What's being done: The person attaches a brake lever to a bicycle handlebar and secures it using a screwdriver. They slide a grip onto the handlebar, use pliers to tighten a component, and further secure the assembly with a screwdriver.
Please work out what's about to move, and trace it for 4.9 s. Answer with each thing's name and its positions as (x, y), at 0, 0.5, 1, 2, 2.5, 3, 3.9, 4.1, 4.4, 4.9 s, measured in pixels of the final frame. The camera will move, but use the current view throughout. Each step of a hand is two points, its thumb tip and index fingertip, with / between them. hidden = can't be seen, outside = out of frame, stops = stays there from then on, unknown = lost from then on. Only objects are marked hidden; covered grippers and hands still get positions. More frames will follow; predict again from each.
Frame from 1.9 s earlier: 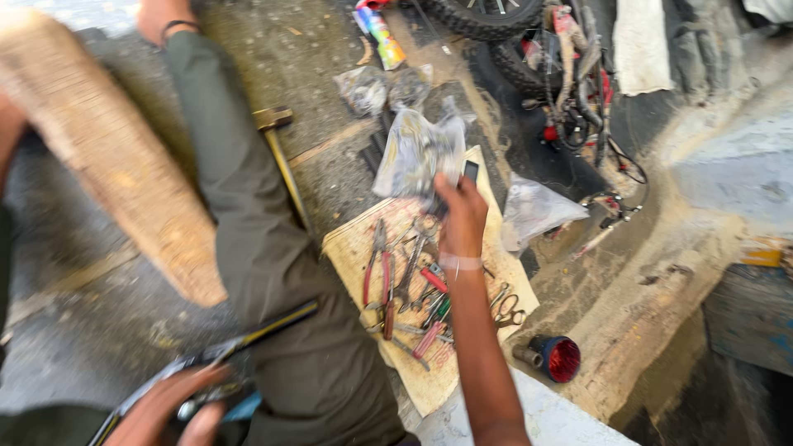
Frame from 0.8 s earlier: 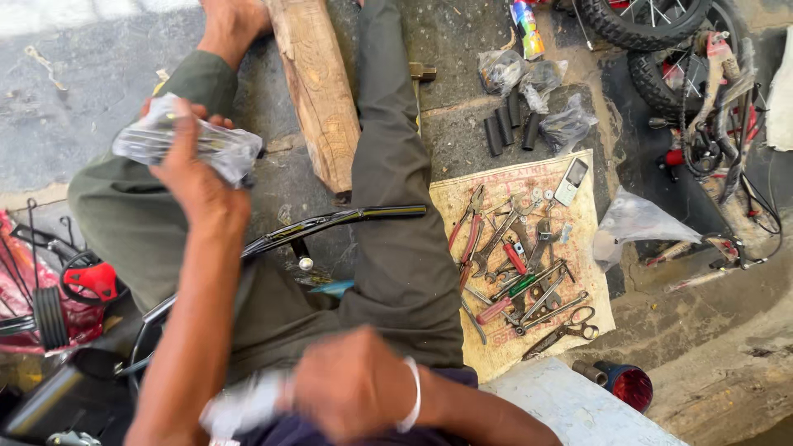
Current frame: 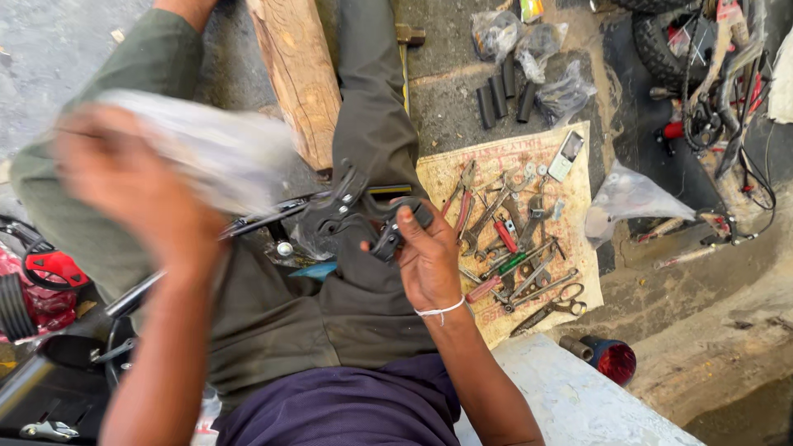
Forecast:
clear plastic parts bag: (204, 149) (129, 117) (42, 80) (42, 80) (42, 80) (42, 80) (42, 80) (42, 80) (42, 80) hidden
black brake lever: (341, 204) (335, 246) (345, 279) (361, 274) (364, 280) (358, 285) (358, 288) (357, 290) (357, 284) (336, 250)
black brake lever: (396, 233) (396, 249) (392, 251) (397, 220) (404, 232) (404, 245) (407, 250) (407, 251) (409, 248) (401, 242)
small clear plastic packet: hidden hidden hidden hidden (294, 191) (323, 87) (325, 85) (312, 80) (262, 115) (177, 175)
left hand: (131, 112)/(128, 120) (311, 217)/(320, 205) (153, 123)/(160, 123) (320, 252)/(337, 249) (269, 196)/(293, 177) (304, 97)/(309, 76) (315, 97)/(310, 95) (306, 93)/(306, 95) (249, 131)/(241, 131) (340, 233)/(332, 225)
right hand: (408, 211)/(399, 207) (394, 237)/(384, 233) (396, 258)/(386, 253) (405, 242)/(389, 246) (407, 248)/(391, 248) (406, 254)/(389, 252) (409, 257)/(391, 255) (407, 258)/(388, 255) (409, 255)/(390, 253) (402, 237)/(390, 231)

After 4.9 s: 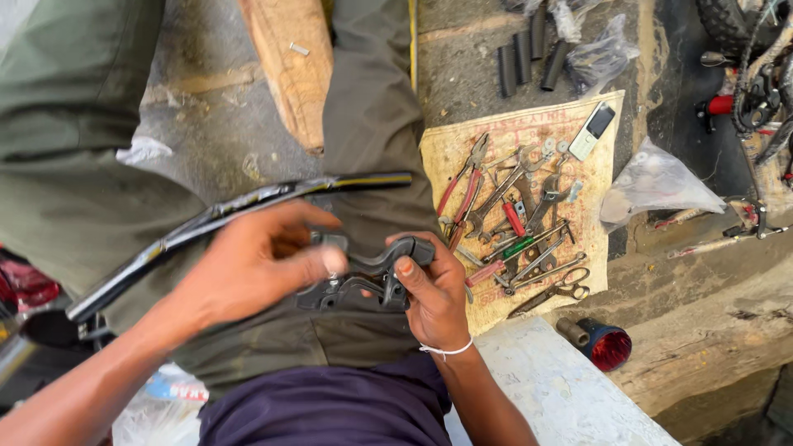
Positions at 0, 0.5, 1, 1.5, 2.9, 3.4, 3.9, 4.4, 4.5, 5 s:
black brake lever: (327, 266) (307, 320) (299, 385) (219, 373) (334, 255) (339, 262) (352, 259) (355, 257) (354, 257) (357, 266)
black brake lever: (401, 266) (368, 291) (375, 348) (469, 275) (462, 120) stops
left hand: (332, 249)/(325, 233) (340, 335)/(328, 322) (329, 406)/(321, 393) (240, 330)/(250, 326) (320, 272)/(326, 227) (337, 275)/(338, 234) (340, 275)/(345, 231) (339, 277)/(351, 233) (341, 278)/(352, 234) (344, 280)/(359, 236)
right hand: (403, 257)/(390, 243) (351, 348)/(343, 284) (367, 408)/(349, 359) (445, 282)/(445, 243) (341, 281)/(347, 279) (348, 284)/(343, 271) (370, 271)/(368, 258) (367, 280)/(361, 270) (368, 280)/(363, 271) (369, 285)/(362, 280)

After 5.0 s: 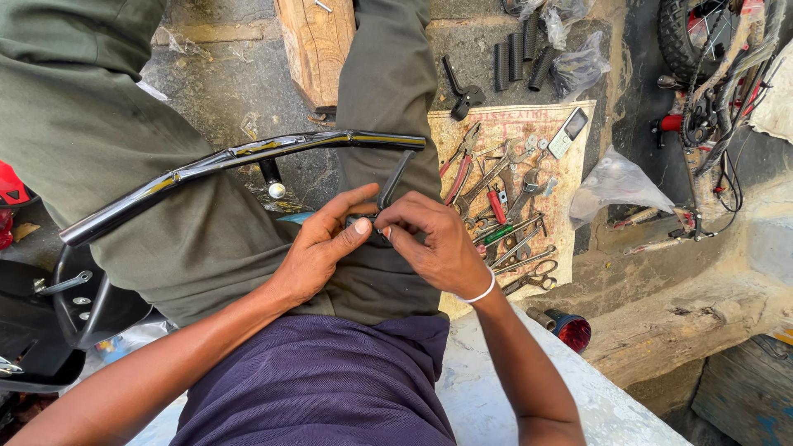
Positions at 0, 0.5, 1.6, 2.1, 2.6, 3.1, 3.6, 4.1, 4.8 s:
black brake lever: (377, 213) (372, 220) (374, 218) (391, 209) (394, 203) (388, 199) (392, 196) (379, 196) (228, 111)
small silver screw: (323, 6) (323, 6) (323, 6) (323, 6) (323, 6) (323, 6) (323, 6) (323, 6) (335, 91)
left hand: (365, 224)/(375, 189) (365, 227)/(378, 192) (366, 235)/(375, 193) (370, 228)/(376, 180) (375, 230)/(375, 179) (376, 229)/(374, 175) (367, 219)/(368, 183) (356, 229)/(355, 199) (201, 138)/(219, 133)
right hand: (390, 230)/(383, 225) (383, 235)/(384, 227) (382, 234)/(381, 233) (400, 236)/(411, 218) (398, 232)/(404, 216) (396, 231)/(400, 217) (425, 202)/(423, 187) (406, 191)/(407, 179) (319, 18)/(317, 6)

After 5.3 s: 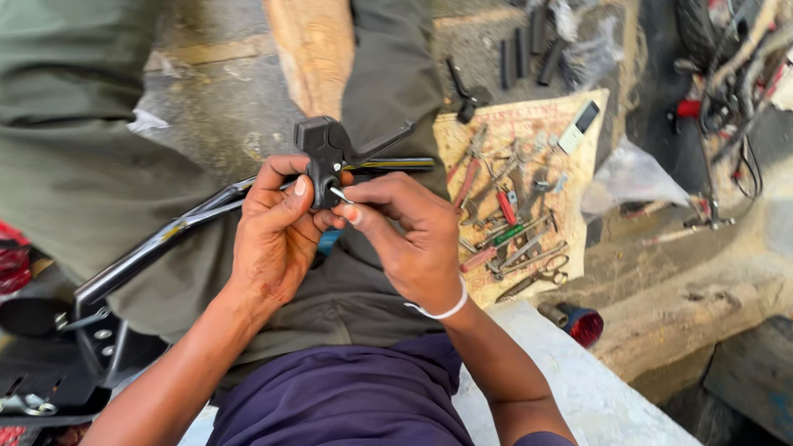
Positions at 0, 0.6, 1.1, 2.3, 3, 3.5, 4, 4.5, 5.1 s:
black brake lever: (326, 151) (349, 165) (356, 179) (203, 87) (231, 130) (308, 165) (339, 185) (357, 214) (323, 172)
small silver screw: (339, 195) (398, 201) hidden hidden hidden hidden hidden hidden hidden
long pink-handled screwdriver: (481, 258) (481, 258) (481, 258) (408, 256) (399, 278) (402, 277) (411, 288) (426, 297) (474, 257)
left hand: (299, 180)/(306, 166) (331, 199)/(325, 185) (321, 201)/(323, 197) (160, 110)/(183, 98) (200, 139)/(193, 128) (283, 184)/(276, 167) (311, 211)/(303, 189) (341, 243)/(315, 200) (288, 185)/(317, 182)
right hand: (348, 209)/(345, 196) (384, 209)/(393, 197) (401, 210)/(408, 216) (427, 296)/(436, 261) (423, 296)/(408, 298) (410, 290)/(406, 299) (411, 298)/(411, 306) (430, 286)/(411, 308) (451, 251)/(443, 249)

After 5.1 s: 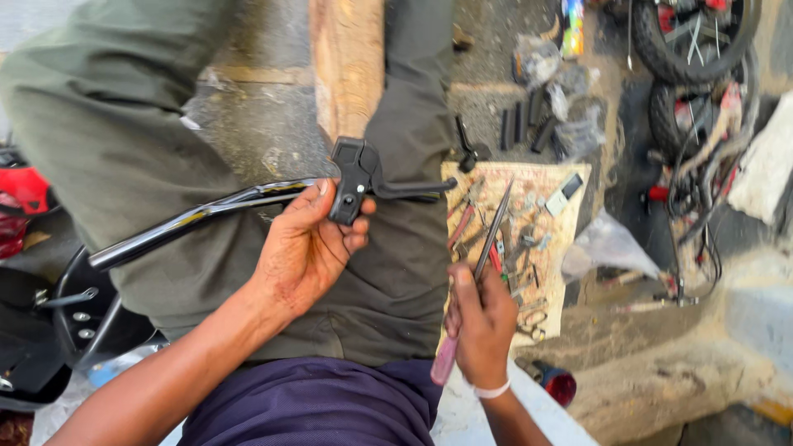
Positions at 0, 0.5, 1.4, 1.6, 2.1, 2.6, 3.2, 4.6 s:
black brake lever: (357, 176) (361, 184) (470, 193) (481, 210) (468, 200) (465, 193) (448, 193) (431, 270)
long pink-handled screwdriver: (471, 285) (453, 299) hidden hidden hidden hidden hidden hidden
glossy black handlebar: (260, 196) (260, 196) (300, 188) (302, 184) (309, 182) (309, 183) (315, 185) (284, 231)
left hand: (324, 181)/(349, 184) (348, 193)/(368, 195) (382, 210)/(361, 198) (390, 202)/(365, 184) (390, 200)/(367, 184) (392, 196)/(366, 187) (395, 196)/(371, 188) (347, 208)/(332, 234)
right hand: (454, 273)/(445, 271) (472, 248)/(466, 252) (498, 187)/(469, 189) (503, 200)/(474, 199) (495, 193)/(467, 195) (492, 187)/(470, 193) (477, 178)/(455, 187) (420, 313)/(422, 261)

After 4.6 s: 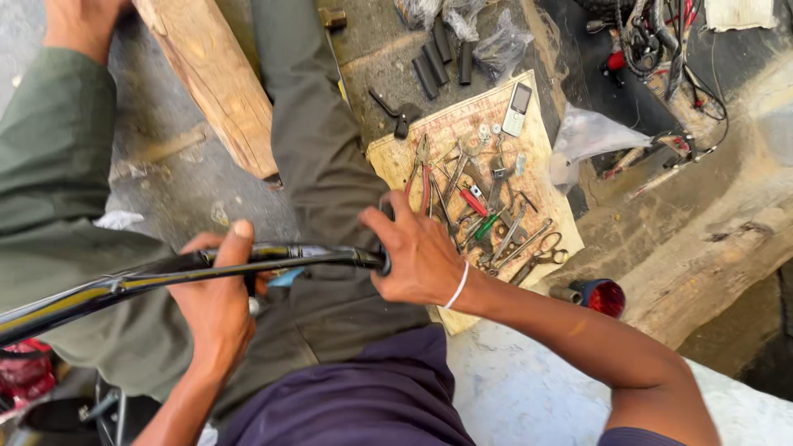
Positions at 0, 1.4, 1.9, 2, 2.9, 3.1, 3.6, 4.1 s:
black brake lever: (387, 242) (298, 148) (328, 156) (328, 156) (335, 158) (330, 152) (342, 170) (350, 163)
glossy black handlebar: (192, 268) (213, 193) (216, 216) (212, 218) (230, 220) (223, 222) (231, 225) (222, 230)
black rubber grip: hidden (426, 99) (414, 194) (415, 189) (374, 186) (380, 182) (379, 194) (392, 192)
left hand: (245, 223)/(249, 251) (267, 210)/(237, 182) (314, 203)/(284, 198) (314, 204)/(284, 199) (318, 205)/(293, 195) (318, 202)/(288, 195) (277, 260)/(263, 236) (242, 209)/(235, 210)
right hand: (377, 284)/(358, 238) (415, 106)/(428, 90) (399, 197)/(401, 184) (398, 199)/(399, 186) (363, 170)/(361, 180) (416, 130)/(394, 157) (397, 169)/(406, 154) (422, 167)/(432, 166)

